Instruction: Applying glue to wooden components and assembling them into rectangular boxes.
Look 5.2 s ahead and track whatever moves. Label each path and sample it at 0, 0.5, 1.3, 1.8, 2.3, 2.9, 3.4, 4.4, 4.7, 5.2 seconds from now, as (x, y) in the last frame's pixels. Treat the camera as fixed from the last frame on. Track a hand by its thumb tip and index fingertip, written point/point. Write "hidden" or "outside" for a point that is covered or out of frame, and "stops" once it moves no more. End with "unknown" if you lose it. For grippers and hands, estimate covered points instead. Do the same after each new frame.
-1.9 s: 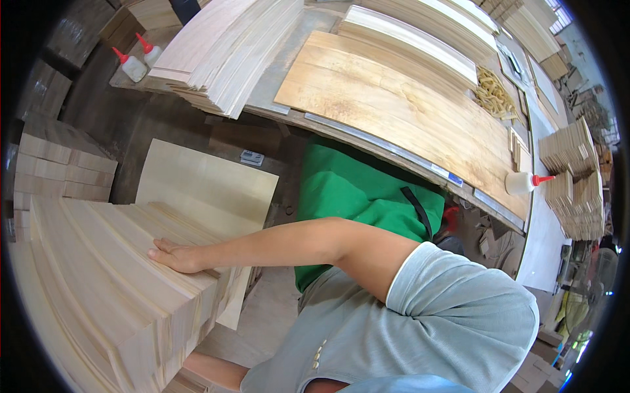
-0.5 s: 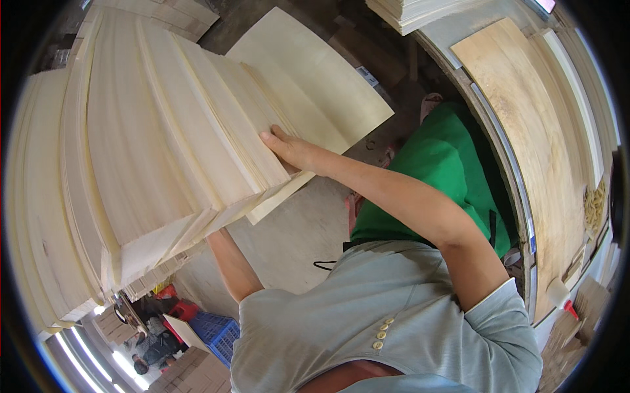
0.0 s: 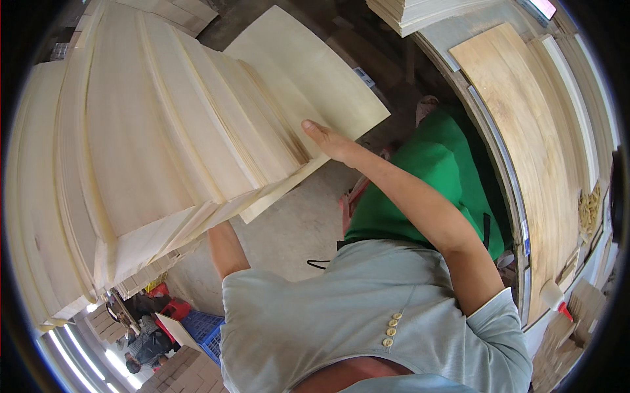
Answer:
white glue bottle with red nozzle: (552, 297) (552, 297) (552, 297) (552, 297) (552, 297) (552, 297) (552, 297) (552, 297) (548, 296) (562, 236)
long pale grooved wooden panel: (573, 106) (573, 106) (573, 106) (573, 106) (574, 115) (574, 116) (519, 174) (497, 158) (503, 160) (511, 169)
left hand: (262, 341)/(266, 340) (204, 326)/(208, 327) (214, 266)/(217, 270) (339, 214)/(334, 214) (549, 58)/(542, 33) (544, 55)/(535, 33) (483, 113)/(489, 82) (478, 105)/(505, 75) (497, 91)/(511, 72) (545, 212)/(555, 188)
right hand: (303, 124)/(308, 124) (279, 104)/(285, 109) (286, 136)/(294, 139) (540, 162)/(536, 153) (588, 186)/(584, 188) (588, 198)/(587, 197) (531, 253)/(544, 250) (536, 275)/(543, 280) (541, 295)/(545, 308) (547, 247)/(565, 235)

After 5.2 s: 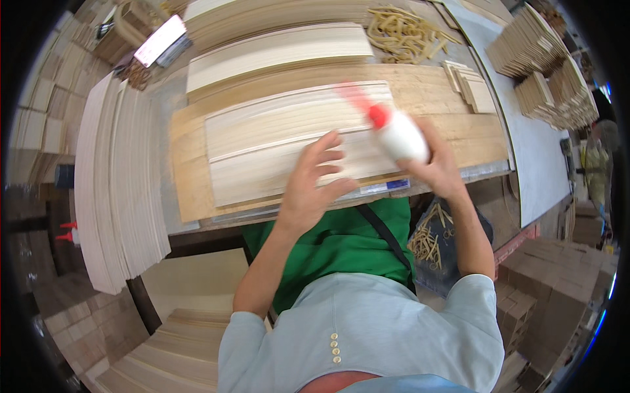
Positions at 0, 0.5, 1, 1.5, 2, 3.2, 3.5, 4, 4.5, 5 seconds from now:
white glue bottle with red nozzle: (399, 136) (341, 116) (254, 62) (233, 70) (239, 69) (428, 59) (447, 66) (251, 109) (230, 121) (291, 108)
left hand: (348, 180)/(332, 140) (334, 159)/(303, 118) (284, 200)/(267, 143) unknown
right hand: (404, 164)/(405, 119) (367, 123)/(352, 102) (248, 70)/(258, 47) (226, 78)/(238, 54) (233, 81)/(237, 51) (425, 67)/(431, 42) (448, 69)/(446, 54) (248, 123)/(255, 88) (223, 141)/(230, 103) (286, 127)/(293, 86)

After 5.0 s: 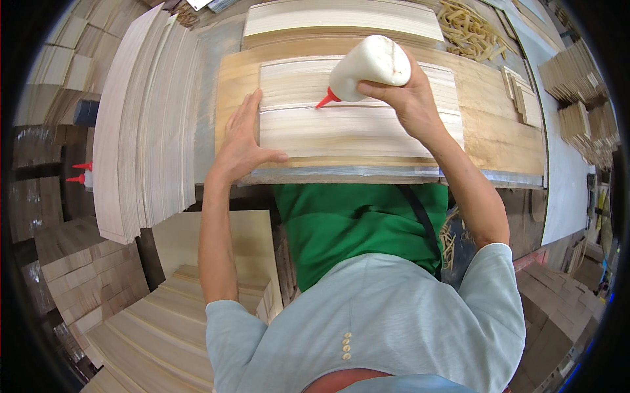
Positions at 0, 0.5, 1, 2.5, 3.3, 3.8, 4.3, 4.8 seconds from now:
white glue bottle with red nozzle: (367, 69) (493, 102) (526, 110) (514, 133) (525, 153) (251, 82) (237, 97) (239, 53)
left hand: (284, 159)/(257, 92) (276, 159)/(257, 93) (282, 157)/(268, 88) (352, 159)/(363, 92) (356, 155)/(365, 94) (374, 151)/(376, 97) (378, 152)/(380, 99) (376, 153)/(381, 96)
right hand: (360, 87)/(370, 49) (485, 112)/(496, 83) (522, 117)/(525, 98) (515, 135)/(518, 126) (529, 161)/(529, 143) (267, 90)/(259, 60) (248, 111)/(237, 73) (252, 64)/(244, 38)

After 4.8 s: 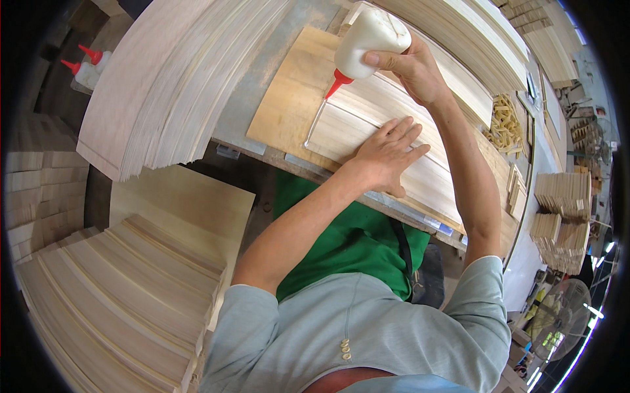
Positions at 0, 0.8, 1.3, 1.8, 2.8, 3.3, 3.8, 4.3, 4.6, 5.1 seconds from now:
white glue bottle with red nozzle: (370, 44) (379, 25) (439, 36) (518, 155) (508, 176) stops
long thin wooden sheet: hidden hidden hidden hidden (445, 95) (432, 154) (425, 142) (419, 140) (429, 145) (443, 156)
left hand: (397, 189)/(426, 146) (396, 192)/(425, 146) (396, 192)/(427, 147) (389, 121)/(395, 70) (373, 90)/(393, 37) (336, 107)/(338, 100) (334, 86)/(338, 78) (329, 89)/(333, 83) (340, 92)/(353, 77) (418, 137)/(426, 129)
right hand: (366, 60)/(362, 29) (370, 35)/(369, 9) (427, 38)/(427, 21) (510, 163)/(520, 147) (499, 176)/(528, 155) (481, 194)/(484, 187) (485, 188)/(485, 180) (483, 186)/(484, 179) (477, 188)/(479, 182) (520, 203)/(534, 209)

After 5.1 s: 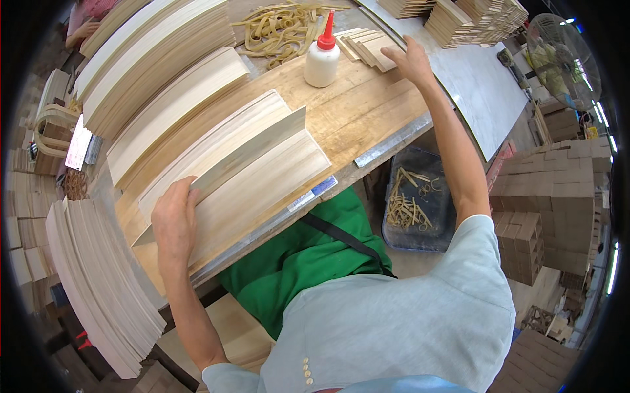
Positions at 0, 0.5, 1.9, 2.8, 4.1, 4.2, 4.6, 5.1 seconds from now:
long thin wooden sheet: (228, 165) (226, 164) (227, 165) (217, 170) stops
small square wooden end piece: (386, 53) (380, 89) (320, 133) (320, 133) (327, 130) (329, 130) (325, 132) (322, 132)
small square wooden end piece: hidden (368, 49) (368, 49) (389, 77) (150, 261) stops
left hand: (194, 192)/(191, 180) (194, 189)/(191, 177) (197, 195)/(192, 172) (261, 231)/(243, 203) (147, 266)/(141, 256) (150, 264)/(143, 254) (151, 266)/(145, 258) (156, 263)/(146, 256)
right hand: (384, 47)/(406, 31) (397, 90)/(394, 78) (350, 132)/(349, 92) (380, 118)/(416, 66) (329, 112)/(323, 89) (330, 112)/(324, 91) (327, 116)/(323, 93) (324, 119)/(320, 93)

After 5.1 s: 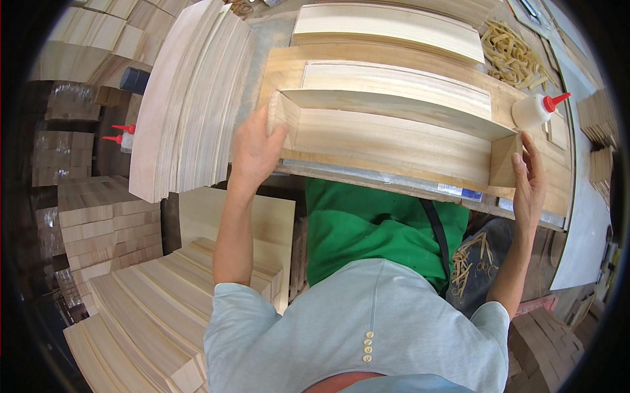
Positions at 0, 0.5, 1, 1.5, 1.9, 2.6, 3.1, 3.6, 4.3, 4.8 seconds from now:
small flat wooden piece: hidden (557, 128) (557, 128) (550, 127) (556, 71) (553, 65) (557, 117) (545, 125) (574, 117) (552, 129)
left hand: (283, 124)/(275, 111) (289, 134)/(267, 98) (250, 128)/(238, 104) (229, 140)/(217, 125) (234, 139)/(219, 125) (244, 153)/(229, 134) (233, 134)/(225, 116) (230, 136)/(225, 117) (361, 86)/(370, 51) (368, 96)/(379, 57)
right hand: (516, 154)/(522, 134) (513, 160)/(522, 137) (554, 151)/(570, 148) (537, 141)/(560, 134) (557, 90)/(565, 83) (556, 86)/(559, 71) (548, 130)/(564, 127) (533, 140)/(553, 134) (571, 132)/(573, 120) (542, 142)/(566, 139)

